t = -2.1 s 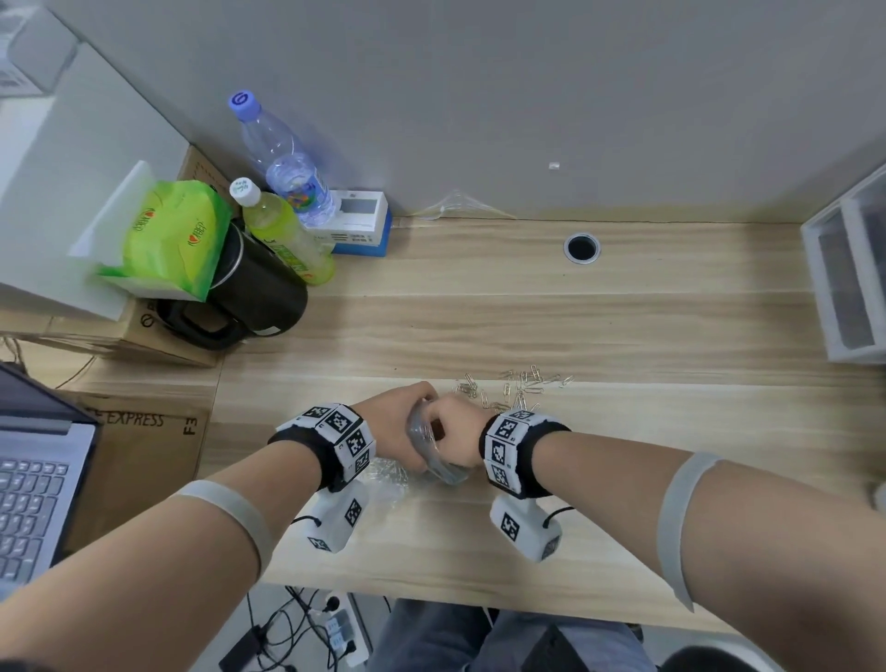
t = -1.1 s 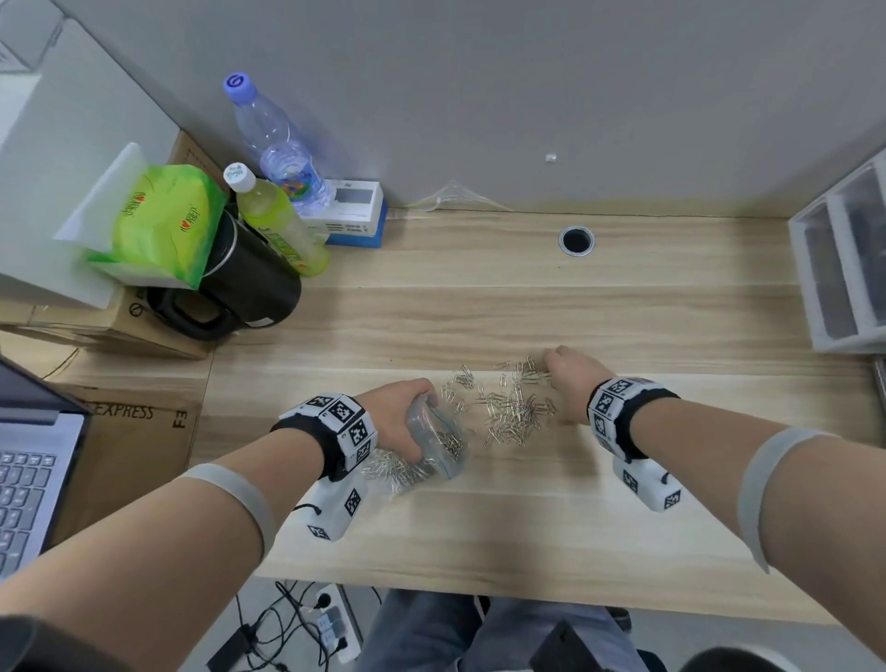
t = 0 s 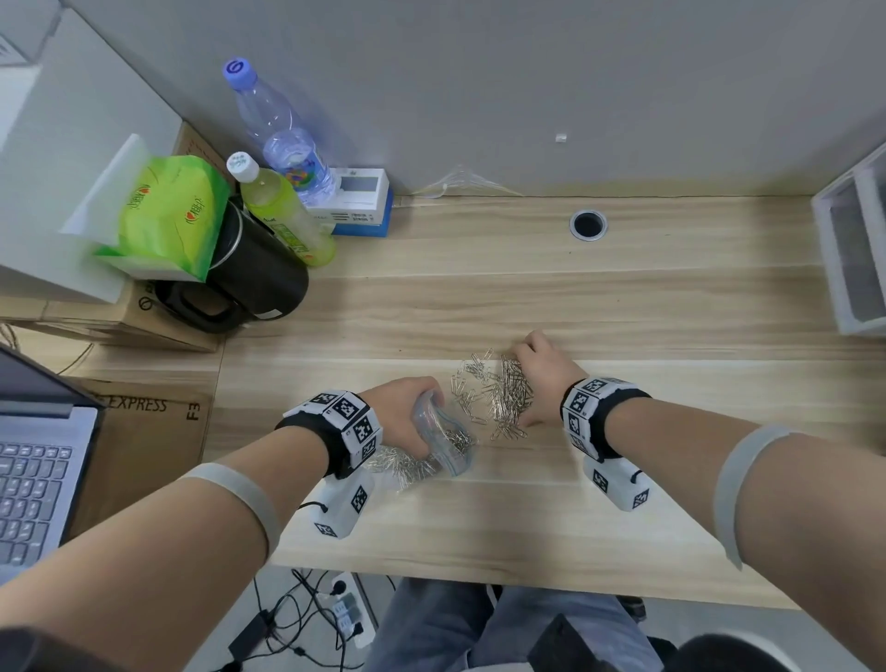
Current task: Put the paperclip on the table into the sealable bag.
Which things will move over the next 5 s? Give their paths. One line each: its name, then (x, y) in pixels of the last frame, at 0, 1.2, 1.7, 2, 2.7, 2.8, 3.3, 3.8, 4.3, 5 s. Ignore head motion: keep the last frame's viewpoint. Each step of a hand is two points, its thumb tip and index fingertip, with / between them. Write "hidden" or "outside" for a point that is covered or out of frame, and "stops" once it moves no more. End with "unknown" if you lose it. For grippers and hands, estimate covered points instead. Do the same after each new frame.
pile of metal paperclips: (496, 392) (480, 388) (480, 385) (476, 383) (471, 382) (485, 388) (484, 390) (479, 389) stops
right hand: (515, 431)/(512, 354) (496, 407)/(487, 393) (513, 386)/(496, 391) (489, 405)/(478, 408) (476, 395)/(469, 379) (501, 405)/(503, 346) (501, 417)/(495, 375) (496, 422)/(500, 357) (529, 421)/(512, 369) (484, 428)/(473, 353)

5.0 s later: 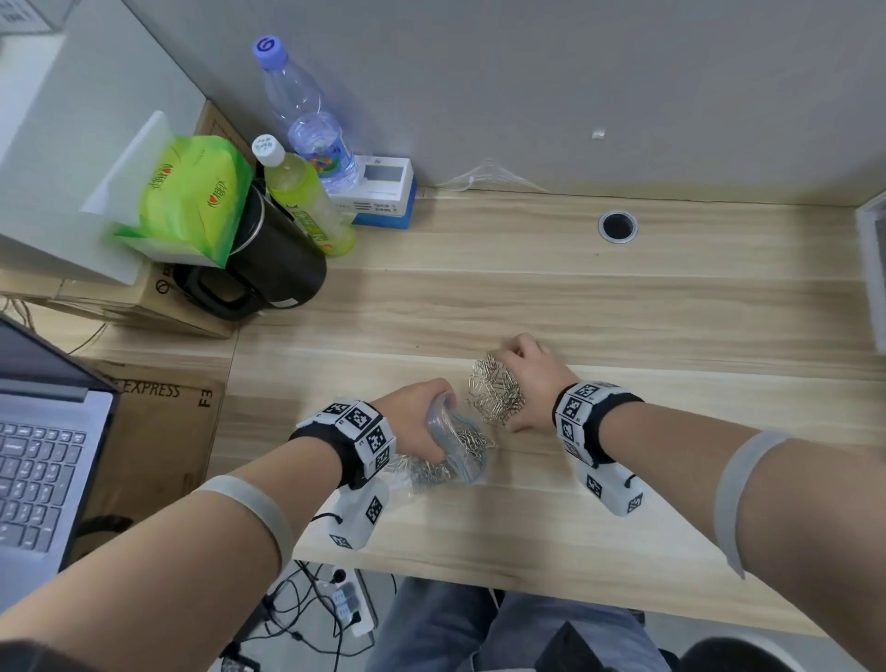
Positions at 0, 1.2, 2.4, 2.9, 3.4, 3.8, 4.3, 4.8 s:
clear zip bag: (444, 452) (443, 451) (444, 456) (431, 461) stops
pile of metal paperclips: (494, 388) (478, 398) (473, 409) (487, 393) (492, 397) (483, 394) (478, 389) (477, 398)
left hand: (440, 453)/(453, 410) (441, 454)/(451, 413) (444, 458)/(452, 407) (438, 461)/(448, 414) (423, 464)/(435, 422) (425, 466)/(436, 425) (426, 464)/(435, 423) (428, 457)/(436, 419)
right hand: (502, 431)/(493, 353) (480, 417)/(463, 397) (462, 430)/(455, 427) (448, 455)/(462, 465) (516, 430)/(512, 385) (514, 402)/(498, 392) (483, 422)/(477, 353) (473, 417)/(454, 397)

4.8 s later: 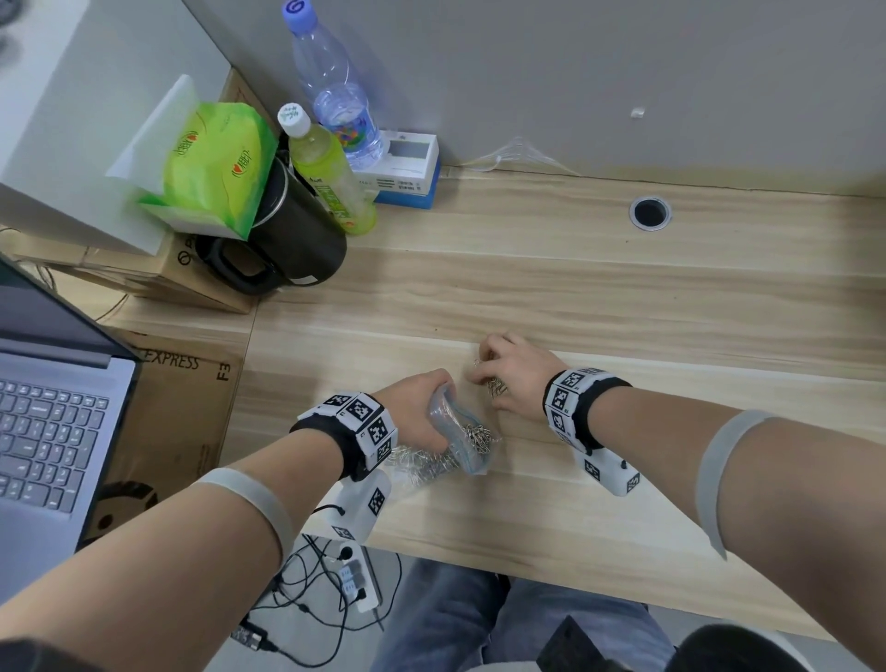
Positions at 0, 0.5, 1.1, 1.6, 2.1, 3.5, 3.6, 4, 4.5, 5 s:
pile of metal paperclips: (496, 384) (492, 377) (508, 379) (514, 385) (518, 388) (533, 393) (533, 393) (526, 386) (518, 392) (520, 393)
right hand: (491, 403)/(472, 382) (493, 398)/(472, 362) (509, 402)/(495, 370) (515, 395)/(507, 386) (516, 390)/(512, 393) (556, 417)/(541, 349) (551, 420)/(538, 355) (528, 400)/(515, 368) (528, 394)/(521, 389) (531, 388)/(522, 391)

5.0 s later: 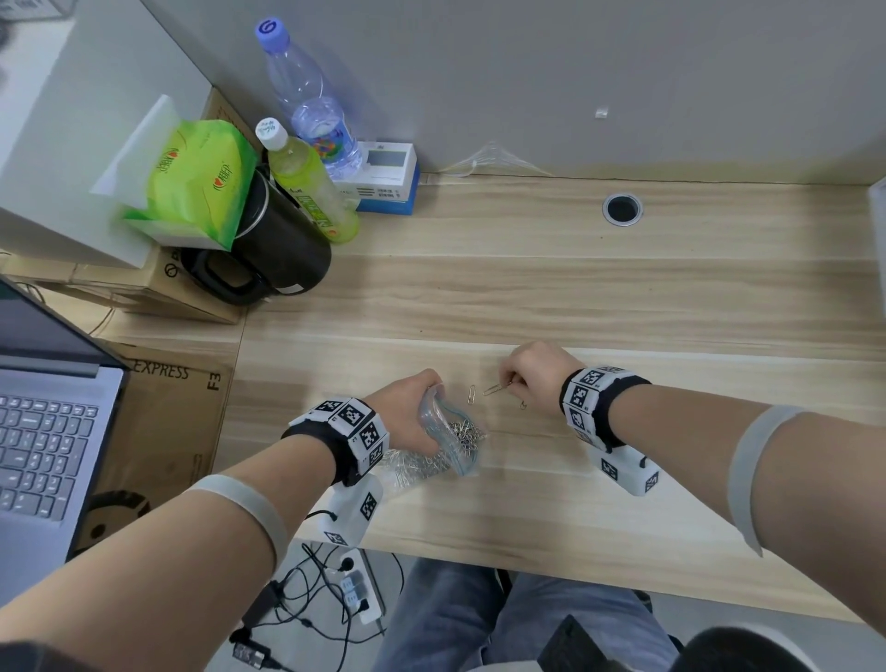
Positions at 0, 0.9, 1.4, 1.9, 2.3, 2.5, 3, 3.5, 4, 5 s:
pile of metal paperclips: (504, 388) (497, 384) (509, 395) (523, 388) (522, 387) (523, 387) (491, 389) (473, 392) (481, 395) (498, 386)
right hand: (514, 382)/(506, 387) (497, 380)/(481, 374) (524, 398)/(508, 395) (537, 384)/(516, 386) (533, 389)/(520, 392) (534, 392)/(529, 395) (499, 397)/(500, 388) (486, 406)/(479, 399) (488, 398)/(475, 393) (503, 388)/(487, 369)

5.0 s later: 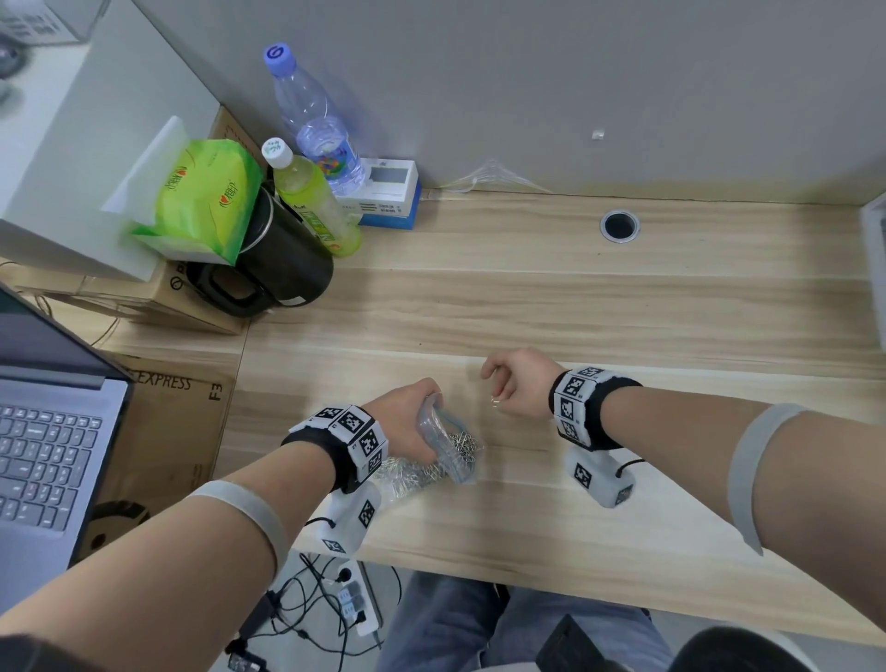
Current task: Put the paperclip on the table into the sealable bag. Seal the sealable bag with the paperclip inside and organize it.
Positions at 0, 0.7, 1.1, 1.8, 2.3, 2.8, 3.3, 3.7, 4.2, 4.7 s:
clear zip bag: (432, 454) (441, 444) (454, 426) (467, 404) (519, 324) (509, 327) (510, 336) (509, 337) stops
left hand: (434, 455)/(441, 408) (447, 446)/(450, 393) (465, 426)/(463, 376) (489, 390)/(453, 337) (484, 293)/(478, 299) (489, 287)/(485, 290) (488, 290)/(486, 298) (476, 300)/(479, 303) (470, 305)/(475, 306) (480, 302)/(476, 307)
right hand: (501, 403)/(485, 383) (484, 434)/(477, 415) (480, 406)/(491, 402) (519, 394)/(518, 386) (574, 278)/(566, 263) (517, 290)/(519, 295) (502, 294)/(506, 297) (500, 294)/(503, 303) (483, 304)/(487, 295) (482, 301)/(493, 304)

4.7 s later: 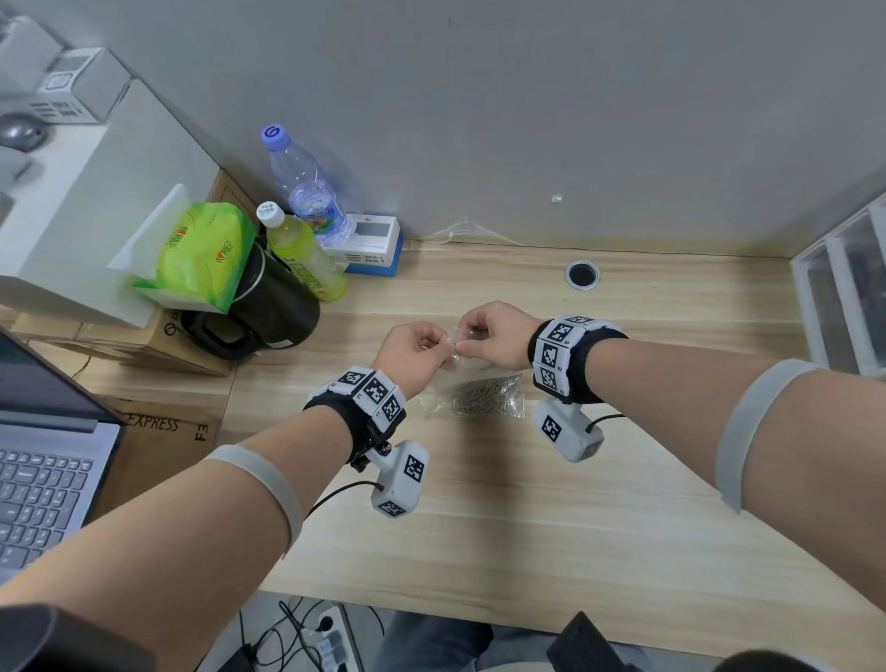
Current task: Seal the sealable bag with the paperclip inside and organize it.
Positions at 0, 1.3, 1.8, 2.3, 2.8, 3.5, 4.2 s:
clear zip bag: (478, 384) (472, 382) (470, 383) (470, 378) (474, 358) (457, 338) (477, 310)
left hand: (453, 347)/(449, 351) (445, 350)/(445, 354) (442, 346)/(440, 352) (433, 341)/(432, 344) (446, 370)/(440, 366) (438, 365)/(437, 359) (433, 315)/(433, 329)
right hand: (455, 346)/(466, 348) (478, 350)/(482, 351) (484, 347)/(487, 347) (497, 335)/(499, 338) (489, 318)/(489, 313) (490, 346)/(497, 346) (513, 317)/(538, 310)

